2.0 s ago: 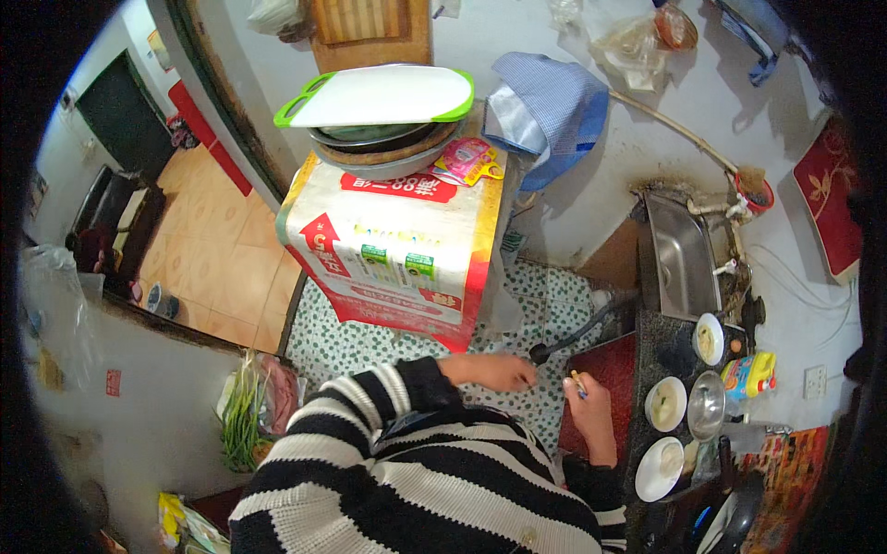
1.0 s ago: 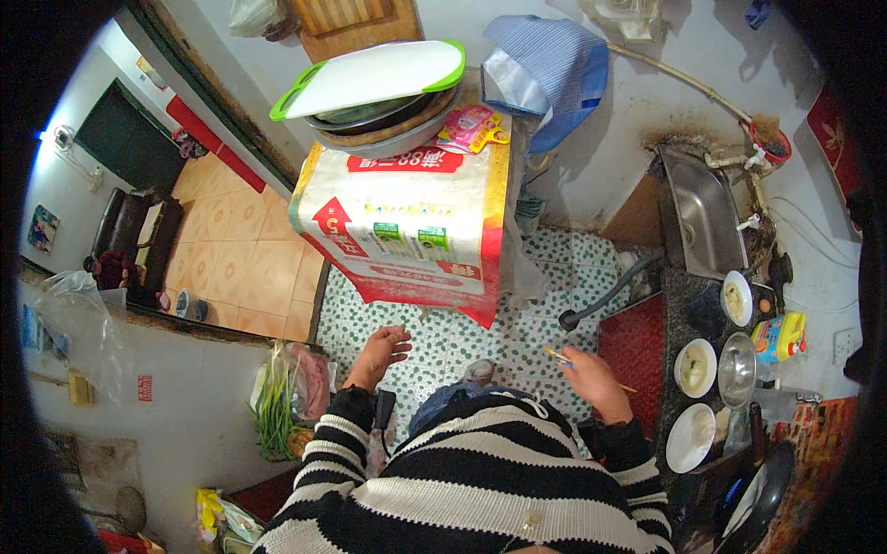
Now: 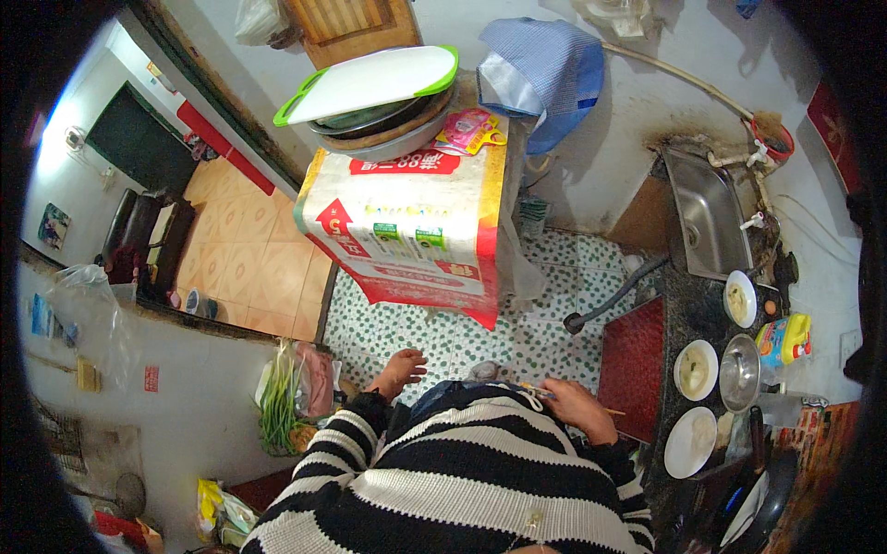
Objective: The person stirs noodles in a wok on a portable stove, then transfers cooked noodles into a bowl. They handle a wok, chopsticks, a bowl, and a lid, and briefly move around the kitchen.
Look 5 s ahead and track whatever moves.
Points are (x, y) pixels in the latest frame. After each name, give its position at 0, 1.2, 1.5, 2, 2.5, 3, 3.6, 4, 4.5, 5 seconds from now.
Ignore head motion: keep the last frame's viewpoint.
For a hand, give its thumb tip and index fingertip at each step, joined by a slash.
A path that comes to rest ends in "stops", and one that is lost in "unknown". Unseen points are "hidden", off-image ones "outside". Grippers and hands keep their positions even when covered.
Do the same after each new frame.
pair of wooden chopsticks: (571, 399) (572, 396) (563, 379) (551, 354) (540, 372) (542, 374) (541, 369) (539, 370) (582, 376) (654, 548)
left hand: (419, 356)/(423, 353) (428, 354)/(432, 350) (437, 348)/(439, 346) (349, 283)/(351, 279) (319, 261)/(318, 261) (319, 253)/(312, 254) (325, 244)/(315, 247) (322, 243)/(314, 246) (426, 298)/(432, 298) (487, 367)/(484, 368)
right hand: (543, 399)/(544, 392) (548, 394)/(547, 387) (554, 387)/(549, 380) (535, 362)/(534, 360) (525, 383)/(517, 376) (528, 383)/(519, 376) (531, 378)/(519, 371) (529, 379)/(516, 371) (549, 379)/(545, 362) (654, 526)/(672, 515)

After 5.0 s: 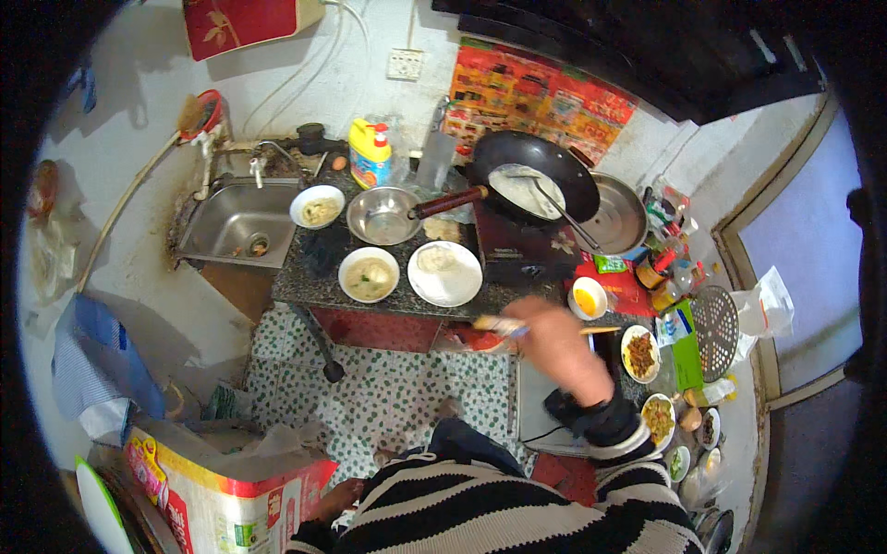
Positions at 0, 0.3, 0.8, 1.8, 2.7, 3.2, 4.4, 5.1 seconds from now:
pair of wooden chopsticks: (547, 330) (612, 248) (634, 247) (587, 200) (623, 223) (617, 233) (629, 242) (620, 257)
long metal spatula: (561, 211) (563, 206) (583, 206) (550, 178) (582, 200) (580, 215) (602, 209) (577, 209)
left hand: (364, 487)/(368, 486) (377, 457)/(385, 457) (406, 414)/(406, 416) (383, 376)/(382, 376) (384, 372)/(385, 373) (382, 381)/(380, 381) stops
right hand: (521, 335)/(511, 316) (580, 243)/(587, 228) (614, 247)/(607, 228) (574, 204)/(573, 201) (613, 234)/(613, 221) (602, 233)/(599, 233) (619, 243)/(623, 233) (599, 246)/(601, 228)

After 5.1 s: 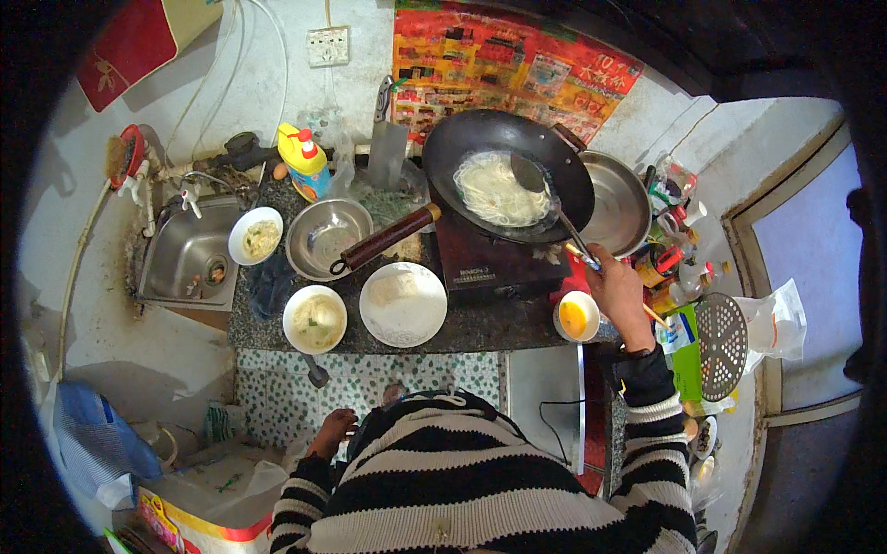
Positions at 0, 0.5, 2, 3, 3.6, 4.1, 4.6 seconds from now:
pair of wooden chopsticks: (617, 287) (622, 290) (523, 305) (524, 309) (549, 317) (541, 320) (613, 334)
black stove control knob: (538, 289) (538, 289) (517, 295) (517, 294) (525, 285) (520, 285) (534, 291)
left hand: (354, 416)/(355, 413) (351, 422)/(353, 418) (350, 426)/(350, 422) (349, 425)/(348, 423) (388, 418)/(386, 415) (385, 425)/(385, 420) (365, 431)/(364, 424)
right hand: (590, 271)/(593, 247) (590, 272)/(594, 246) (509, 289)/(505, 307) (513, 292)/(506, 305) (536, 278)/(529, 289) (532, 282)/(526, 293) (623, 283)/(612, 291)

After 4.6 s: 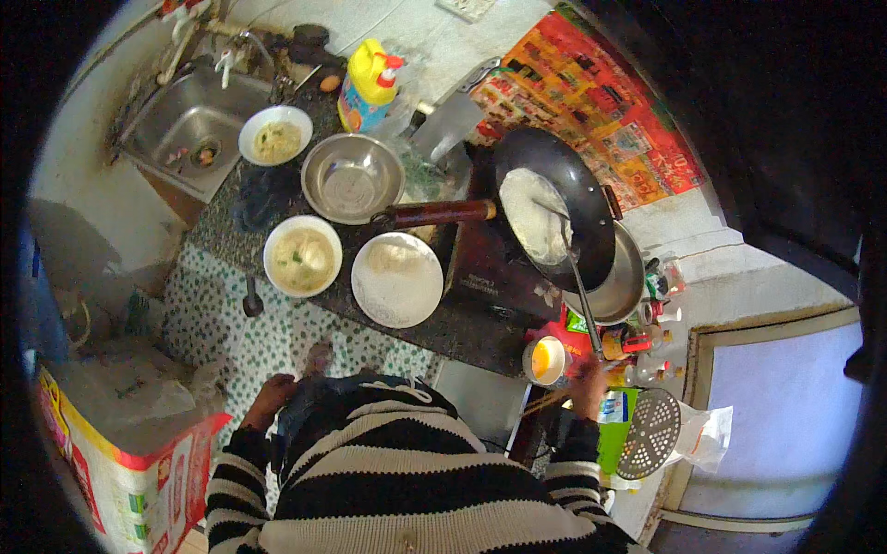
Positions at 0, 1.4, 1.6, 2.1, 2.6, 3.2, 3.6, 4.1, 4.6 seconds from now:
pair of wooden chopsticks: (571, 389) (588, 310) (601, 305) (594, 306) (605, 343) (609, 359) (592, 406) (546, 403) (526, 403)
long metal spatula: (579, 281) (567, 249) (585, 258) (568, 252) (561, 272) (580, 277) stops
left hand: (294, 389)/(295, 380) (295, 363)/(294, 360) (292, 367)/(292, 363) (290, 370)/(288, 366) (294, 368)/(294, 367) (298, 368)/(297, 363) (317, 338)/(319, 334) (290, 298)/(285, 286) (263, 273)/(251, 266)
right hand: (599, 350)/(586, 352) (577, 312)/(588, 291) (591, 312)/(604, 293) (576, 312)/(585, 294) (582, 349)/(595, 321) (593, 335)/(608, 321) (582, 386)/(577, 385) (532, 390)/(532, 384) (519, 399)/(519, 389)

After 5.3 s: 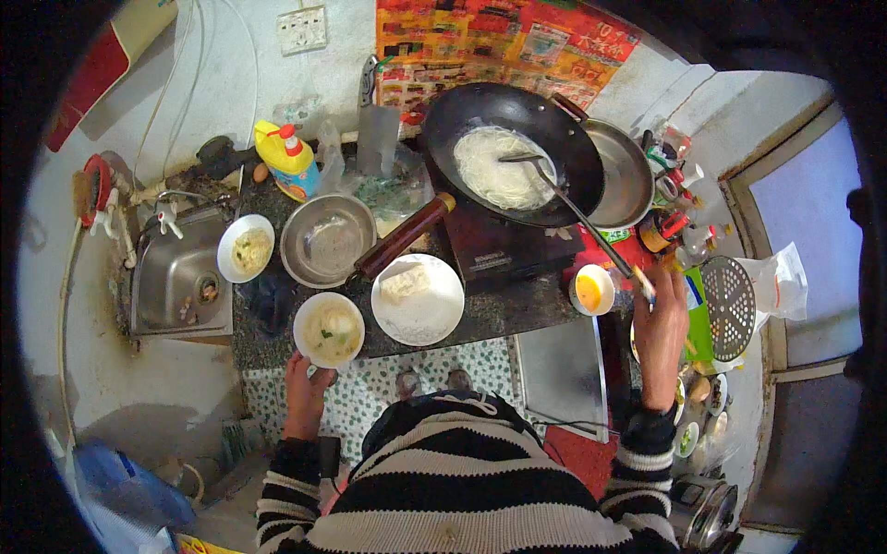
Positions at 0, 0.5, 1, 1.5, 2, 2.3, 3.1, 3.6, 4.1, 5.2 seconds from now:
pair of wooden chopsticks: (651, 295) (637, 259) (600, 281) (618, 283) (645, 242) (662, 252) (683, 189) (660, 224) (642, 253) (635, 274)
long metal spatula: (575, 212) (581, 198) (551, 218) (569, 200) (595, 196) (583, 190) (593, 172) (577, 192) (580, 190) (591, 191)
white bowl of noodle soup with egg and scallions: (328, 330) (328, 330) (328, 330) (328, 330) (328, 330) (328, 330) (331, 327) (322, 339) (249, 343) (476, 159)
left hand: (318, 362)/(310, 348) (327, 388)/(322, 379) (339, 388)/(334, 381) (347, 394)/(341, 387) (352, 388)/(345, 382) (339, 386)/(333, 381) (328, 357)/(329, 345) (324, 373)/(316, 350) (252, 384)/(248, 352) (428, 188)/(411, 159)
right hand: (642, 293)/(653, 276) (616, 250)/(621, 228) (583, 241)/(583, 242) (613, 239)/(607, 235) (634, 248)/(635, 228) (638, 247)/(625, 221) (662, 194)/(651, 180) (643, 232)/(638, 208) (626, 249)/(634, 231) (633, 244)/(610, 235)

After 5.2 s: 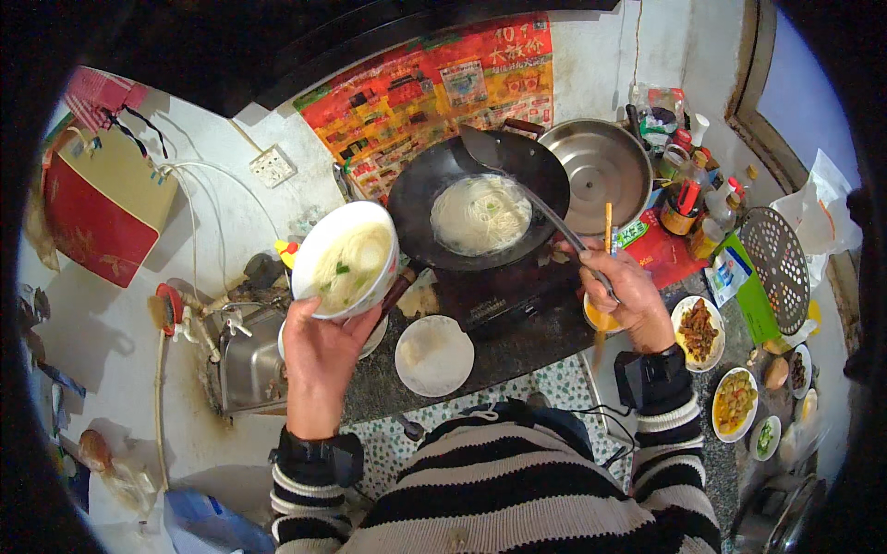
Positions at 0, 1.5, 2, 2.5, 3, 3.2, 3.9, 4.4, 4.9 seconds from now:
pair of wooden chopsticks: (604, 284) (626, 280) (628, 281) (638, 289) (594, 381) (475, 359) (461, 289) (499, 269) (489, 257)
long metal spatula: (545, 211) (535, 229) (533, 235) (528, 240) stops
white bowl of noodle soup with egg and scallions: (345, 260) (388, 215) (331, 271) (309, 385) (354, 397) (312, 388) (399, 261) (436, 227) (437, 218)
left hand: (315, 295)/(334, 265) (370, 240)/(380, 225) (313, 311)/(324, 279) (312, 414)/(312, 390) (354, 423)/(355, 406) (309, 416)/(311, 397) (374, 287)/(388, 271) (414, 243)/(421, 236) (418, 226)/(425, 224)
right hand: (588, 253)/(564, 252) (594, 284)/(585, 250) (599, 284)/(584, 257) (610, 285)/(596, 252) (707, 414)/(646, 354) (525, 406)/(527, 370) (465, 307)/(452, 280) (495, 277)/(487, 251) (487, 270)/(479, 245)

